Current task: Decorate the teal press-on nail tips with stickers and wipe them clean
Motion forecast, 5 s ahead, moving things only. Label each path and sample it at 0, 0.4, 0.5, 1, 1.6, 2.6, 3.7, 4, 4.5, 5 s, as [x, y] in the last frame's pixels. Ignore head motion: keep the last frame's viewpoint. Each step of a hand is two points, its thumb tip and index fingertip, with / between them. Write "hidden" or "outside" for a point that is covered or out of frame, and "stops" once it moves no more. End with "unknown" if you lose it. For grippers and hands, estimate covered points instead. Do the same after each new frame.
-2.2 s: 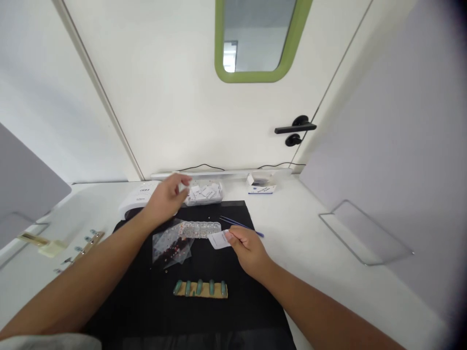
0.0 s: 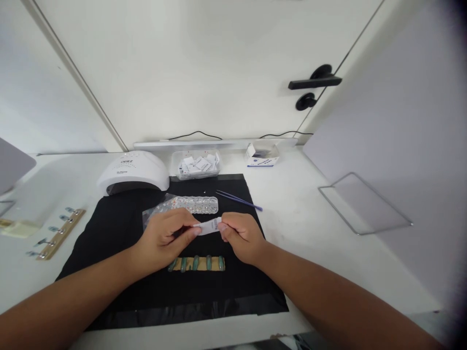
white wipe sachet: [209, 227] [209, 229] [209, 229] [208, 237] [207, 238] [209, 234] [216, 208] [218, 198] [208, 171] hidden
left hand: [198, 227]/[201, 231] [199, 230]/[202, 234] [200, 231]/[202, 236] [199, 239]/[209, 234] [200, 238]/[206, 238] [201, 232]/[203, 239] [190, 208]/[187, 199] [189, 214]/[187, 207] [187, 216]/[185, 212] [187, 213]/[187, 213]
right hand: [219, 222]/[227, 240] [218, 228]/[224, 243] [218, 228]/[226, 243] [218, 235]/[223, 247] [217, 237]/[209, 238] [214, 235]/[219, 236] [228, 205]/[231, 214] [229, 197]/[233, 207] [218, 168]/[221, 178] [236, 194]/[230, 191]

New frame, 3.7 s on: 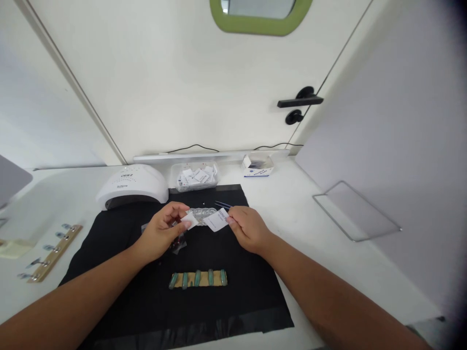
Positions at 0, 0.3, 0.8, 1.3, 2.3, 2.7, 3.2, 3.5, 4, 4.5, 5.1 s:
white wipe sachet: [217, 220] [218, 209] [208, 183] hidden hidden hidden hidden hidden hidden hidden hidden
small white wipe pad: [190, 220] [191, 224] [190, 226] [190, 227] [225, 282] [227, 279] [228, 275] [228, 283] [229, 282] [224, 268] [217, 278]
left hand: [191, 221]/[188, 212] [190, 226]/[187, 220] [188, 228]/[186, 225] [188, 226]/[188, 225] [228, 280]/[228, 283] [228, 275]/[228, 280] [229, 272]/[228, 277] [231, 281]/[226, 283] [231, 279]/[226, 281] [225, 267]/[222, 273] [219, 280]/[217, 281]
right hand: [228, 217]/[231, 225] [229, 208]/[233, 218] [218, 180]/[220, 190] [236, 206]/[230, 203] [220, 334]/[218, 286] [224, 330]/[220, 282] [225, 327]/[221, 281] [225, 328]/[221, 280] [226, 326]/[221, 280] [226, 329]/[221, 284] outside/[211, 298]

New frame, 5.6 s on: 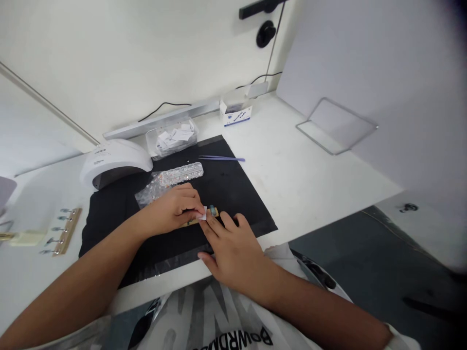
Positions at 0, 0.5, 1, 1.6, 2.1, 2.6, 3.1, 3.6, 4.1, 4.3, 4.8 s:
small white wipe pad: [202, 214] [202, 213] [195, 208] [187, 217] [187, 221] [185, 217] [186, 223] [174, 214] [173, 226] stops
left hand: [205, 213]/[206, 217] [204, 212]/[205, 216] [196, 205]/[195, 210] [188, 216]/[189, 220] [189, 221]/[191, 223] [186, 216]/[188, 219] [189, 221]/[189, 225] [178, 214]/[178, 217] [174, 226]/[177, 229] [176, 226]/[178, 228] [176, 220]/[176, 225]
right hand: [200, 250]/[200, 218] [200, 252]/[200, 218] [200, 252]/[199, 219] [199, 266]/[193, 234] [186, 261]/[184, 226] [184, 261]/[186, 225] [184, 261]/[186, 225] [185, 264]/[186, 227] [180, 274]/[179, 236] [175, 271]/[175, 231] [168, 271]/[178, 228]

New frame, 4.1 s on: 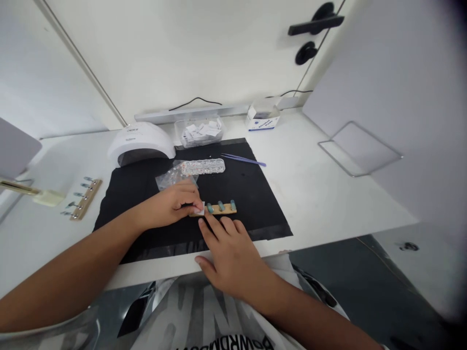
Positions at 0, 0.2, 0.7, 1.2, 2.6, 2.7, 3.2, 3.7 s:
small white wipe pad: [200, 209] [200, 208] [200, 207] [200, 208] [188, 212] stops
left hand: [202, 208]/[202, 213] [204, 209]/[202, 212] [203, 204]/[201, 209] [202, 206]/[201, 210] [190, 209]/[191, 214] [189, 209]/[191, 214] [191, 205]/[192, 210] [190, 209]/[191, 215]
right hand: [198, 256]/[199, 221] [192, 252]/[196, 216] [187, 251]/[198, 214] [187, 251]/[198, 213] [183, 255]/[186, 221] [183, 254]/[185, 219] [179, 252]/[188, 216] [178, 253]/[188, 218]

